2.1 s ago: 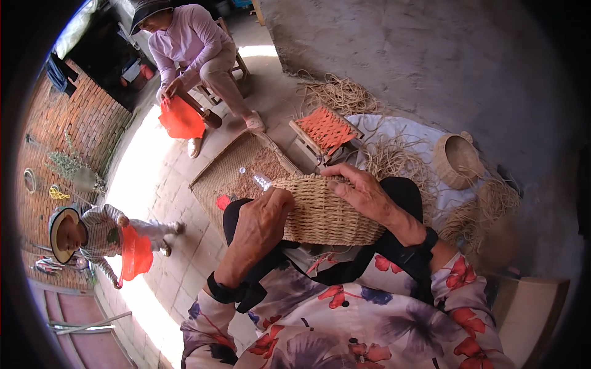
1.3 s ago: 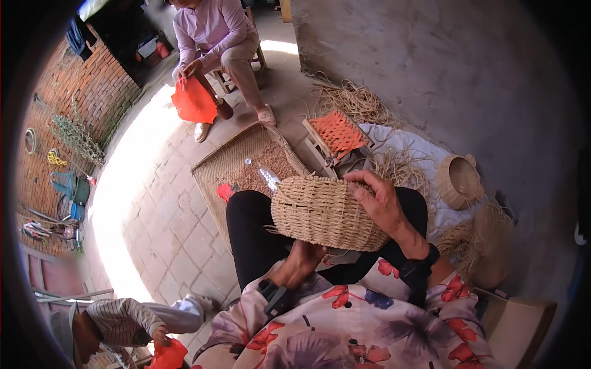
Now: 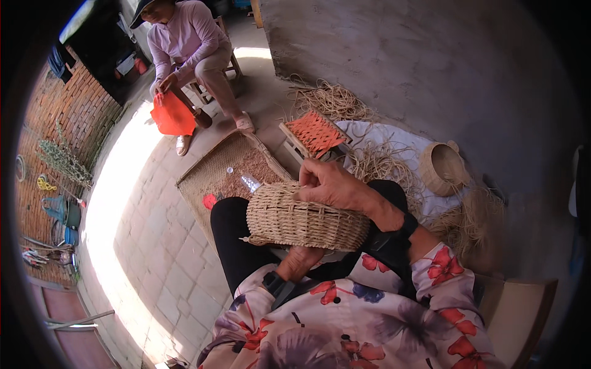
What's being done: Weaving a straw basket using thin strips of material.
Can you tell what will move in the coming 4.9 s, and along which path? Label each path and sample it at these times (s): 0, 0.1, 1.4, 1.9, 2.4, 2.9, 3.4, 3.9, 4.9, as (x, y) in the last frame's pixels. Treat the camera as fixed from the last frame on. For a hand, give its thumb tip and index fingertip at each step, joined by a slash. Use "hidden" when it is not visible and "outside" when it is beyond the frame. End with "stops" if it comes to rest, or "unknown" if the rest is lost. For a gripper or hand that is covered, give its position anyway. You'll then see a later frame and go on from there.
thin twisted straw strand: (297, 192) (297, 202) (350, 243) (351, 244) (352, 235) (356, 238) (341, 219) (324, 197) (319, 204)
left hand: (305, 217)/(324, 213) (304, 216)/(324, 213) (308, 220)/(326, 216) (312, 232)/(323, 220) (311, 231)/(320, 217) (313, 252)/(322, 236) (314, 225)/(326, 214) (313, 222)/(329, 212) (299, 217)/(319, 210)
right hand: (301, 196)/(309, 185) (301, 202)/(309, 187) (348, 218)/(351, 215) (346, 211)/(351, 204) (353, 209)/(354, 202) (344, 217)/(344, 212) (325, 195)/(325, 193) (325, 210)/(330, 197) (329, 208)/(321, 201)

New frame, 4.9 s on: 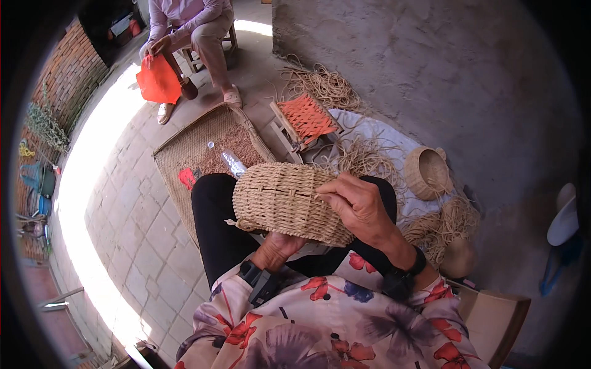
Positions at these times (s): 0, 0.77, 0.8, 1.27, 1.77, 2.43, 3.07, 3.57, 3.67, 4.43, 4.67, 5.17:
oval woven straw basket: (293, 202) (292, 203) (292, 203) (292, 203) (291, 203) (292, 203) (293, 203) (292, 204) (296, 204) (312, 204) (311, 203) (306, 202)
thin twisted straw strand: (319, 193) hidden hidden hidden hidden hidden hidden hidden hidden (354, 193) (352, 212) (352, 213)
left hand: (287, 203)/(308, 198) (295, 214)/(308, 202) (296, 213)/(308, 202) (285, 207)/(303, 197) (288, 201)/(305, 195) (290, 204)/(308, 197) (289, 201)/(309, 194) (301, 219)/(317, 218) (308, 249)/(316, 252) (281, 186)/(278, 184) (274, 191)/(270, 183) (243, 183)/(245, 189)
right hand: (328, 199)/(322, 190) (327, 201)/(329, 199) (326, 201)/(329, 199) (327, 191)/(329, 186) (315, 190)/(316, 184) (318, 190)/(316, 185) (319, 189)/(310, 185) (318, 198)/(312, 195) (318, 192)/(312, 189) (359, 198)/(361, 189) (360, 221)/(366, 216) (358, 228)/(364, 222)

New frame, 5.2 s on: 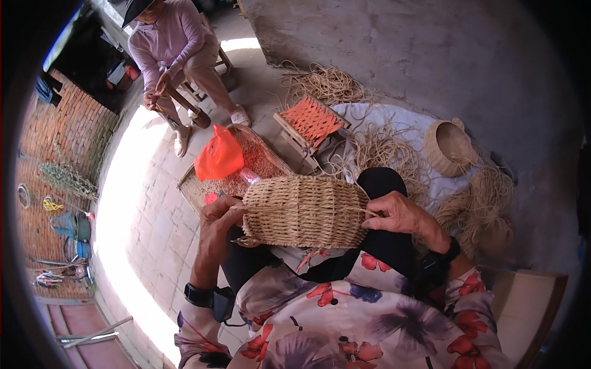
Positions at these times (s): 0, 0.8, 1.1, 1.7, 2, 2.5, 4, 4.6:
thin twisted straw strand: (358, 212) (250, 213) (264, 253) (212, 183) (263, 197) (237, 180) (258, 205) (323, 190)
left hand: (240, 205)/(245, 210) (261, 203)/(263, 202) (274, 209)/(275, 206) (189, 182)/(186, 179) (270, 205)/(266, 197) (231, 185)/(229, 181) (256, 207)/(254, 208) (287, 208)/(307, 201)
right hand: (367, 227)/(374, 219) (372, 213)/(369, 213) (372, 210)/(370, 212) (373, 206)/(370, 207) (372, 206)/(370, 206) (374, 203)/(370, 203) (374, 203)/(372, 204) (260, 202)/(263, 193)

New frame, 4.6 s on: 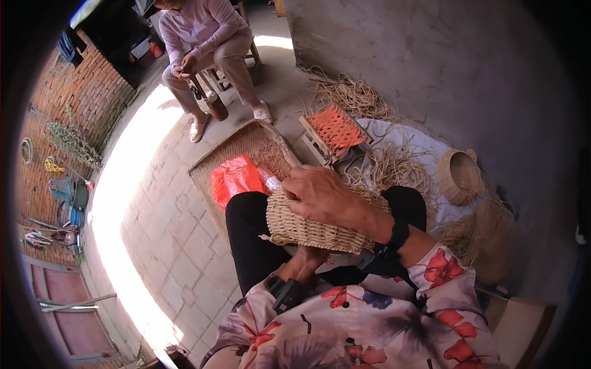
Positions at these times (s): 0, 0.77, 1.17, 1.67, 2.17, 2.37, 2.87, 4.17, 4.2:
thin twisted straw strand: (354, 199) (422, 193) (351, 251) (357, 252) (374, 250) (371, 248) (377, 251) (347, 200) (347, 199)
left hand: (307, 211)/(326, 207) (295, 220)/(320, 213) (303, 224)/(326, 219) (319, 225)/(339, 219) (322, 219)/(339, 209) (321, 219)/(336, 207) unknown
right hand: (291, 202)/(295, 193) (434, 159)/(427, 152) (342, 217)/(340, 211) (351, 219)/(355, 214) (365, 212)/(370, 203) (367, 213)/(371, 204) (358, 210)/(360, 204) (337, 200)/(339, 196) (336, 202)/(338, 196)

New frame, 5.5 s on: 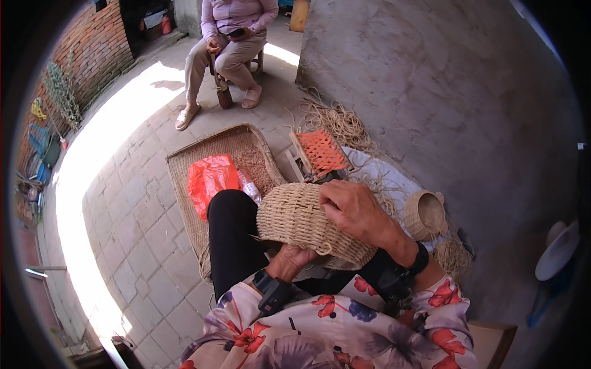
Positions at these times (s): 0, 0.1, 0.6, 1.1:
right hand: (328, 205)/(330, 200) (327, 206)/(330, 199) (329, 207)/(323, 201) (319, 210)/(317, 201)

